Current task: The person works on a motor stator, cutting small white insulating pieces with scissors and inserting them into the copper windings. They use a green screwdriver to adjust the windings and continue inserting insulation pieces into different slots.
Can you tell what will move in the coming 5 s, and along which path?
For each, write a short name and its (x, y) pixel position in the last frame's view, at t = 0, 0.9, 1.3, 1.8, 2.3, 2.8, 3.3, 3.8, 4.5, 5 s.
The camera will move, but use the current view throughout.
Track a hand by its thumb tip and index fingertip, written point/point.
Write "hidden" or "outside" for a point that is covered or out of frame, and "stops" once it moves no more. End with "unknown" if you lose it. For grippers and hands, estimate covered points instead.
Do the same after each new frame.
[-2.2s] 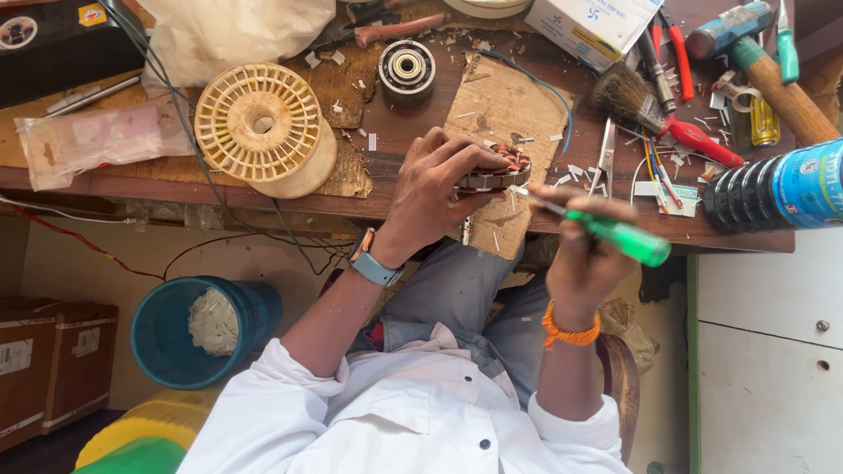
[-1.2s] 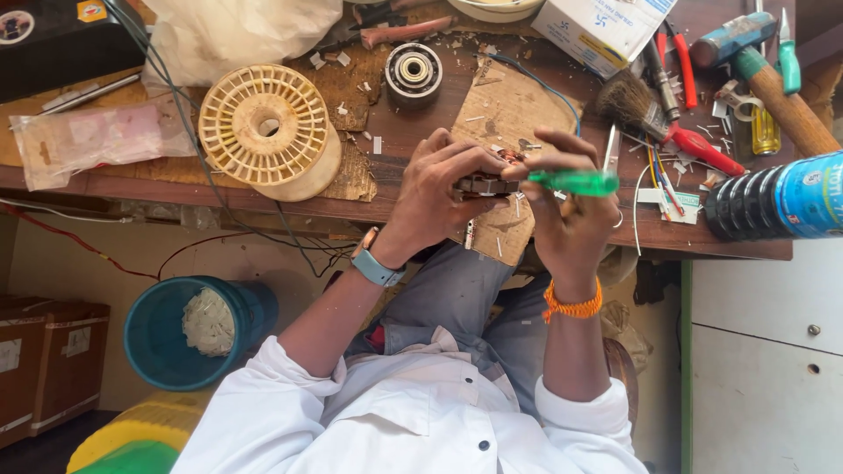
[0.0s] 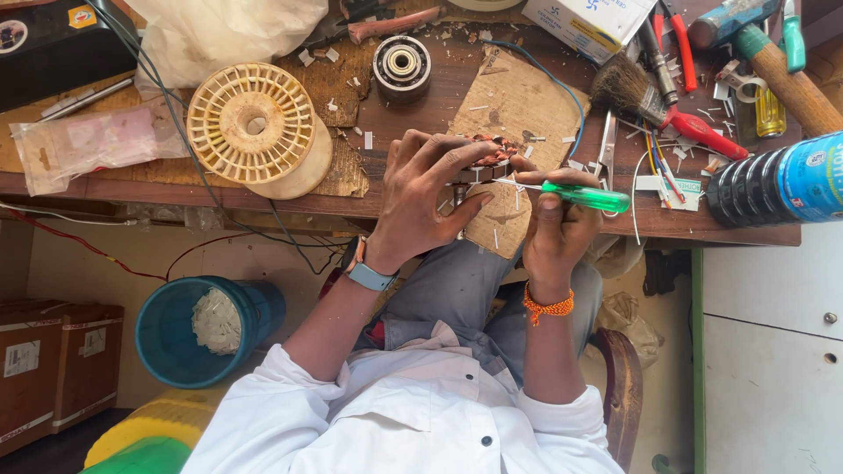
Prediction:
copper-wound motor stator: (482, 163) (467, 163) (473, 159) (472, 159) (477, 161) (478, 162) (479, 159) (482, 159) (507, 152) (505, 166)
green-handled screwdriver: (566, 194) (545, 194) (558, 180) (545, 212) (559, 217) (576, 175) (554, 173) (582, 164) (597, 185) (587, 219)
left hand: (488, 197)/(490, 146) (482, 192)/(478, 151) (485, 190)/(486, 150) (481, 189)/(488, 147) (486, 190)/(497, 145) (490, 192)/(497, 143) (488, 191)/(494, 145) (484, 194)/(495, 145) (511, 177)/(516, 131) (508, 199)/(519, 155)
right hand: (552, 198)/(555, 173) (520, 196)/(513, 178) (540, 179)/(524, 172) (521, 207)/(514, 185) (546, 209)/(533, 185) (557, 176)/(544, 155) (514, 165)/(511, 148) (594, 167)/(573, 142) (576, 185)/(568, 158) (576, 220)/(565, 194)

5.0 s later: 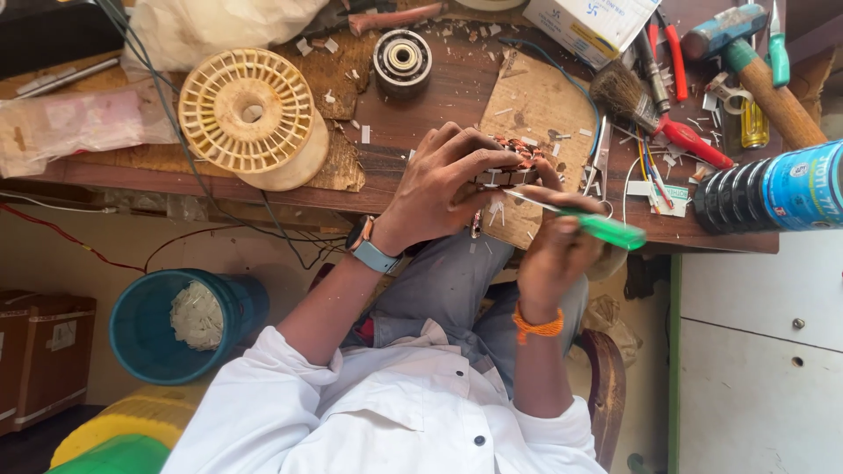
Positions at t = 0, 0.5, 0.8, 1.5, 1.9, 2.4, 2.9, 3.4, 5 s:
copper-wound motor stator: (503, 166) (503, 164) (503, 167) (503, 167) (503, 167) (497, 166) (529, 141) (495, 130) (510, 134)
green-handled screwdriver: (582, 221) (598, 190) (602, 191) (585, 172) (578, 167) (588, 188) (638, 204) (615, 164) (532, 78)
left hand: (505, 198)/(518, 155) (518, 195)/(518, 156) (520, 200)/(520, 142) (522, 204)/(527, 160) (517, 205)/(519, 161) (503, 203)/(500, 160) (523, 161)/(526, 113) (475, 116)/(467, 80) (403, 411)/(424, 419)
right hand: (572, 222)/(561, 196) (582, 190)/(568, 168) (586, 197)/(572, 170) (546, 172)/(548, 157) (542, 166)/(542, 147) (568, 186)/(556, 167) (637, 196)/(622, 184) (602, 158)/(584, 152) outside

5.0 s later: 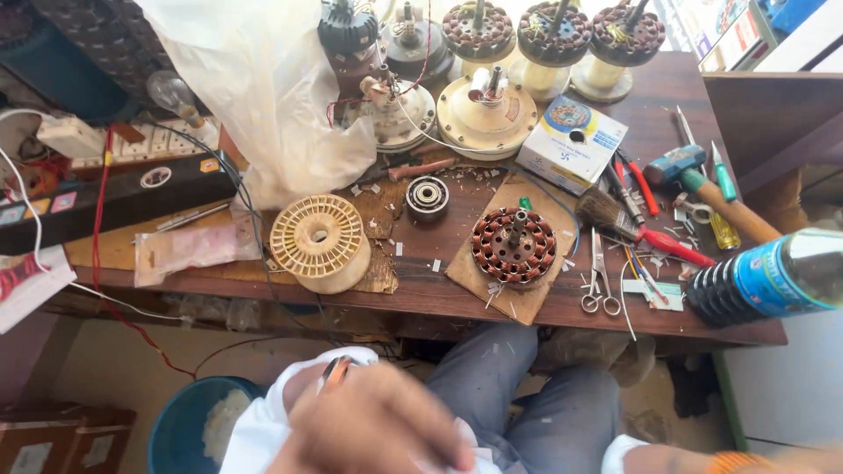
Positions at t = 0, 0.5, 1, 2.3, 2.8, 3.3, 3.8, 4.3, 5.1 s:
left hand: (432, 443)/(446, 436) outside outside outside (465, 283)/(474, 274) (431, 287)/(435, 280) (507, 411)/(516, 403) (480, 376)/(487, 368) (463, 362)/(468, 356)

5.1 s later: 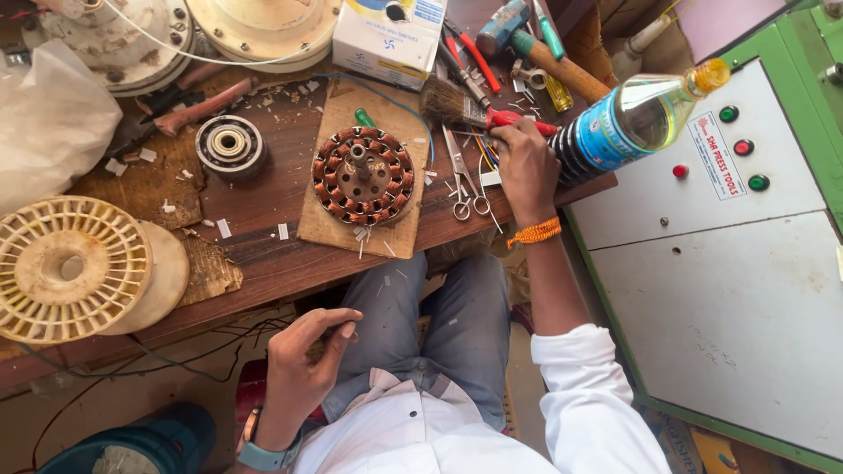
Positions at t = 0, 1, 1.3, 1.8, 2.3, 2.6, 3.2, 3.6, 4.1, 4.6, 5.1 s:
small white insulation piece: hidden hidden hidden hidden (494, 201) (497, 227) (431, 347) (430, 343) (417, 326) (434, 318) (445, 339)
left hand: (353, 323)/(356, 314) (292, 347)/(336, 330) (249, 356)/(297, 336) (293, 354)/(328, 340) (293, 359)/(331, 341) (338, 365)/(372, 341) (431, 353)/(423, 341) (425, 344)/(422, 344) (415, 341)/(408, 338) (428, 308)/(408, 303) (406, 189)/(395, 184)
right hand: (494, 140)/(493, 130) (495, 141)/(500, 139) (536, 173)/(520, 151) (516, 194)/(498, 163) (505, 227)/(500, 196) (499, 227)/(503, 224) (438, 343)/(441, 340) (434, 346)/(437, 338) (425, 319)/(421, 321) (440, 318)/(442, 318) (454, 338)/(456, 336)

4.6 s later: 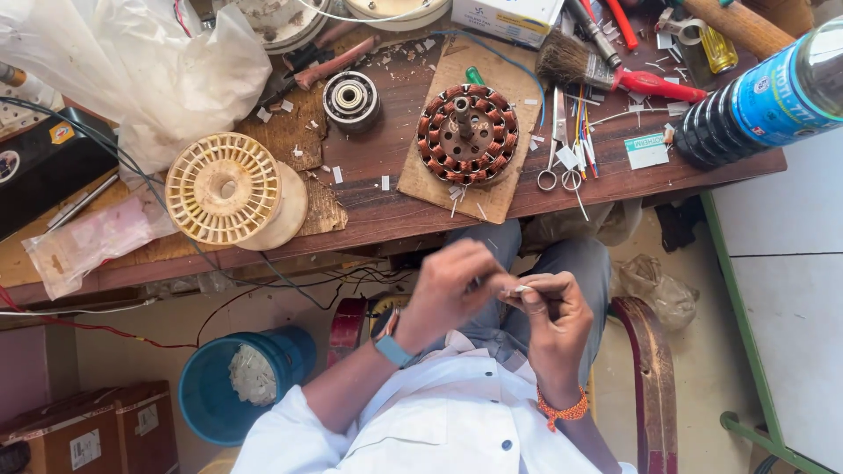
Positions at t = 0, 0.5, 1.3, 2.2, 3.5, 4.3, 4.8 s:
small white insulation piece: (519, 290) (528, 314) (498, 175) hidden hidden hidden hidden
left hand: (513, 277)/(493, 269) (509, 153)/(498, 147) (501, 148)/(489, 138) (509, 153)/(499, 144) (481, 213)/(521, 195) (495, 196)/(494, 155) (509, 190)/(506, 179)
right hand: (526, 290)/(527, 292) (538, 315)/(540, 313) (504, 180)/(506, 170) (514, 171)/(528, 158) (528, 218)/(524, 241) (583, 226)/(581, 244) (590, 222)/(586, 229)

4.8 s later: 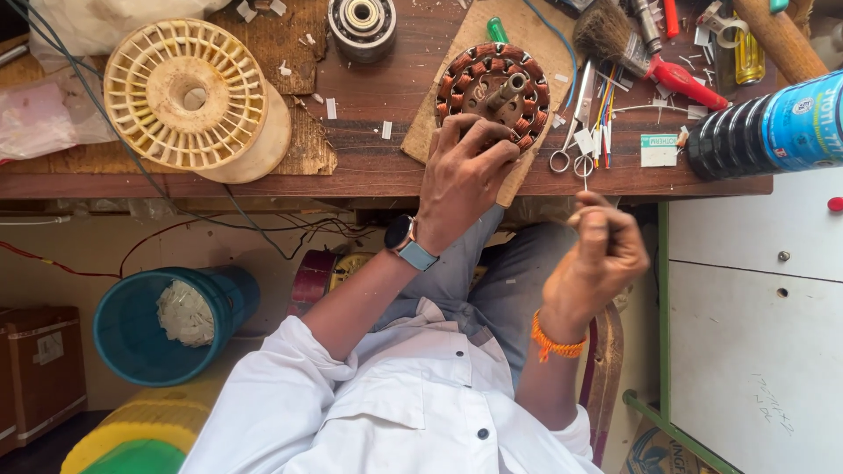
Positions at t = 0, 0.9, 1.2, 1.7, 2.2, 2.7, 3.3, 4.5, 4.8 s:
left hand: (516, 163)/(517, 151) (516, 164)/(540, 100) (513, 164)/(534, 101) (508, 164)/(527, 117) (509, 166)/(530, 143) (515, 166)/(524, 153) (508, 168)/(516, 157) (501, 164)/(515, 151) (502, 157)/(515, 146)
right hand: (595, 213)/(586, 220) (570, 172)/(567, 186) (568, 163)/(567, 179) (566, 161)/(564, 175) (554, 152)/(553, 168) (551, 163)/(550, 166) (535, 239)/(544, 196) (538, 178)/(545, 136) (515, 202)/(514, 174)

